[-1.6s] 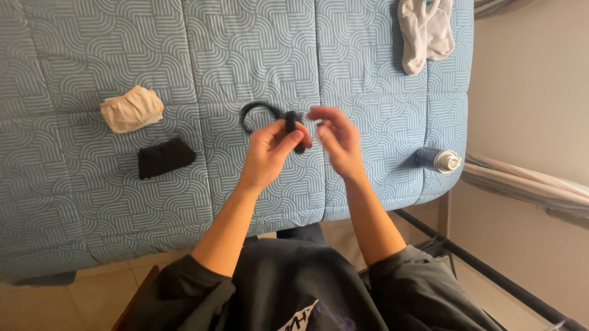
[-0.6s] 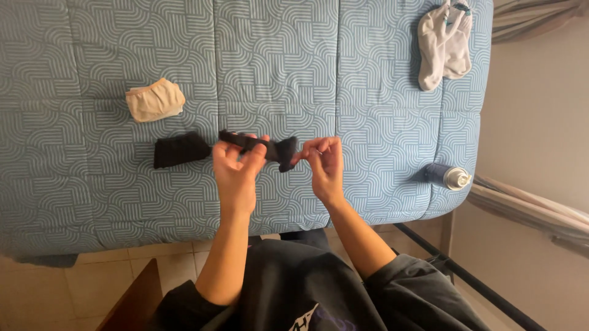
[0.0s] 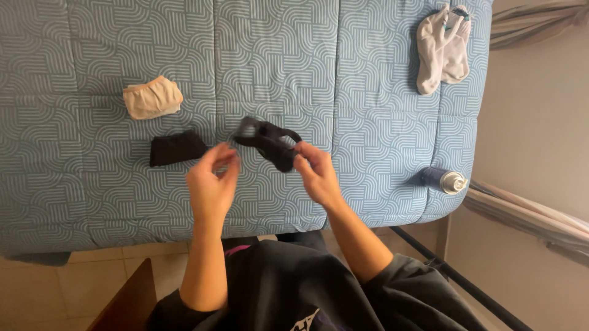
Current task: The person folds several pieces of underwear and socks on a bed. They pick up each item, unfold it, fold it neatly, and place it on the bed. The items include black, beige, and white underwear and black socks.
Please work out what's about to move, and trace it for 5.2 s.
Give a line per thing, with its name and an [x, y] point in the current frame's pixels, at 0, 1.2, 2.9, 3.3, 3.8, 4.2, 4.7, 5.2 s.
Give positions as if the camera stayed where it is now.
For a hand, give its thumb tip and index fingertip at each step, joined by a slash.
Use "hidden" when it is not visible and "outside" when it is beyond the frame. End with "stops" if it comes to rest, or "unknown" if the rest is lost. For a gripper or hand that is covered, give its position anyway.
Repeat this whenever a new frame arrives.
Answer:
black underwear: [270, 143] [278, 169] [299, 202] [302, 196] [281, 197] [292, 109] [297, 130] [300, 130]
left hand: [247, 163]/[227, 141] [242, 160]/[249, 154] [132, 237]/[131, 241] [168, 251]/[175, 264] [117, 254]/[114, 255] [218, 135]/[211, 141] [244, 182]/[249, 168] [272, 148]/[266, 145]
right hand: [294, 159]/[287, 155] [321, 178]/[324, 181] [457, 171]/[452, 183] [454, 166]/[455, 160] [407, 198]/[412, 190] [374, 146]/[372, 134] [350, 163]/[348, 157] [345, 149]/[349, 145]

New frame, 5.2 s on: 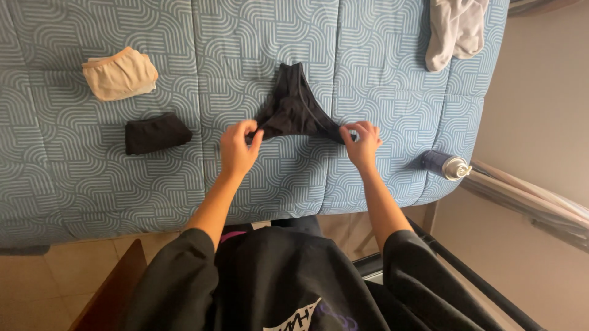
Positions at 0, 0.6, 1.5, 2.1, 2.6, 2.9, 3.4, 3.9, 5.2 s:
black underwear: [294, 110] [294, 107] [293, 104] [294, 103] [297, 105] [289, 114] [278, 120] [282, 119] [293, 116]
left hand: [262, 131]/[256, 128] [291, 69]/[282, 63] [286, 61]/[271, 54] [286, 65]/[269, 57] [295, 114]/[300, 94] [277, 130]/[282, 120] [256, 136]/[239, 138] [247, 119]/[244, 128] [259, 171]/[267, 167]
right hand: [342, 130]/[346, 126] [337, 132]/[340, 133] [349, 136]/[349, 134] [360, 139]/[349, 128] [283, 67]/[287, 59] [294, 111]/[294, 106] [290, 119]/[289, 114] [294, 110]/[295, 110] [285, 139]/[291, 118]

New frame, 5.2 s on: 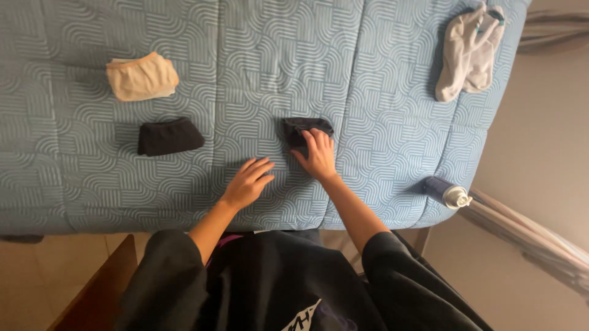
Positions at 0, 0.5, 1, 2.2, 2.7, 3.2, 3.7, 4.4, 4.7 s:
black underwear: [305, 130] [198, 124] [116, 65] [130, 74] stops
black underwear: hidden hidden hidden hidden hidden [171, 85] [309, 151] [297, 155] [306, 166]
left hand: [267, 180]/[274, 177] [204, 143]/[160, 111] [129, 66]/[128, 71] unknown
right hand: [294, 151]/[303, 132] [210, 116]/[197, 104] [121, 61]/[109, 48] [124, 82]/[125, 55] outside [252, 169]/[240, 159] [287, 170]/[304, 148] [329, 157]/[322, 164] [340, 157]/[335, 146]

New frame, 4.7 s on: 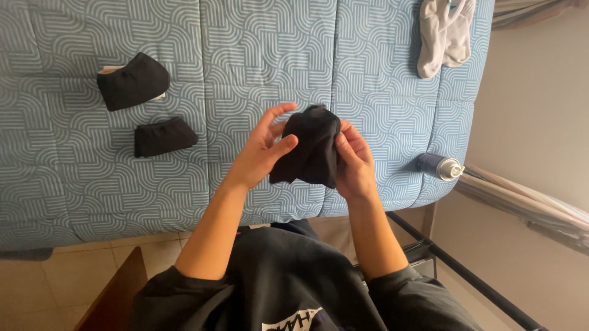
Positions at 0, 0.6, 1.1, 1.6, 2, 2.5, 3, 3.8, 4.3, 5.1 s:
black underwear: [308, 147] [273, 132] [251, 116] [225, 108] [263, 141] [306, 163] [306, 135] [285, 134] [311, 133] [290, 156]
left hand: [297, 141]/[295, 108] [248, 104]/[258, 105] [216, 80]/[238, 83] [180, 72]/[207, 71] [270, 123]/[280, 112] [299, 227]/[302, 187] [284, 156]/[277, 138] [247, 145]/[252, 141] [287, 137]/[271, 105] [228, 180]/[223, 190]
right hand: [340, 136]/[334, 127] [318, 156]/[307, 160] [299, 174]/[297, 171] [297, 174]/[285, 170] [280, 166]/[276, 157] [300, 133]/[300, 122] [294, 121]/[291, 122] [323, 131]/[322, 122] [325, 138]/[320, 137] [376, 125]/[373, 118]

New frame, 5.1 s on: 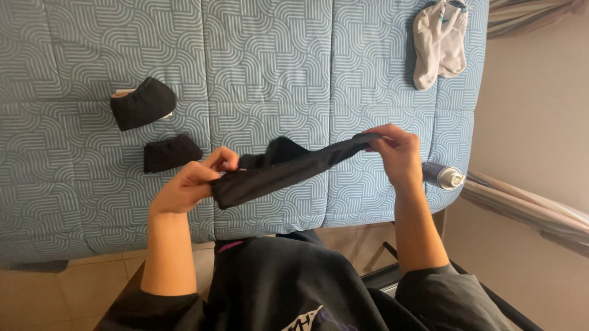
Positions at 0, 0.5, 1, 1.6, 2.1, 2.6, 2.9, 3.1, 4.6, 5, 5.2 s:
black underwear: [287, 168] [272, 206] [296, 150] [294, 95] [288, 122] [293, 122] [294, 125] [291, 124] [284, 137] [306, 126] [309, 129]
left hand: [227, 192]/[223, 202] [115, 221]/[107, 231] [230, 199]/[228, 203] [224, 118]/[223, 122] [246, 188]/[251, 178] [246, 144]/[245, 140] [245, 149]/[240, 146] [245, 153]/[241, 146] [255, 154]/[234, 152] [311, 141]/[302, 135] [310, 149]/[304, 130]
right hand: [370, 137]/[366, 130] [430, 177]/[410, 175] [361, 149]/[348, 139] [369, 118]/[368, 113] [351, 160]/[346, 153] [344, 136]/[348, 135] [348, 134]/[354, 131] [347, 128]/[349, 118] [294, 134]/[301, 125] [305, 141]/[305, 139] [341, 142]/[351, 142]

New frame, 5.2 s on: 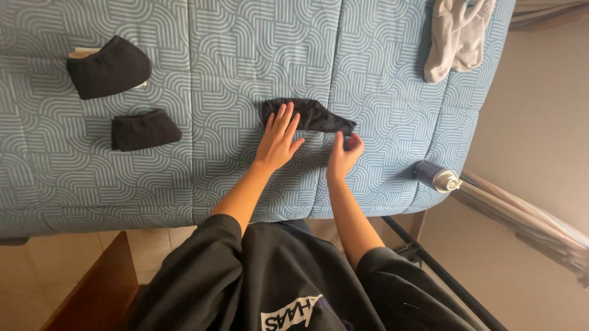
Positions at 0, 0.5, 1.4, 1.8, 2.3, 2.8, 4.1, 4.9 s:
black underwear: [304, 114] [288, 110] [170, 155] [139, 128] [128, 119] [139, 124] stops
black thin-strapped underwear: hidden hidden hidden hidden hidden outside [207, 123] [316, 111]
left hand: [302, 136]/[298, 115] [293, 146]/[290, 125] [165, 151]/[150, 140] [129, 116]/[125, 120] [31, 33]/[20, 23] outside [61, 133]/[79, 117] [312, 163]/[276, 122]
right hand: [337, 131]/[347, 131] [272, 122]/[278, 117] [177, 148]/[162, 128] [140, 116]/[139, 100] [115, 139]/[101, 118] [123, 139]/[108, 118] [301, 97]/[293, 91] [339, 143]/[325, 119]

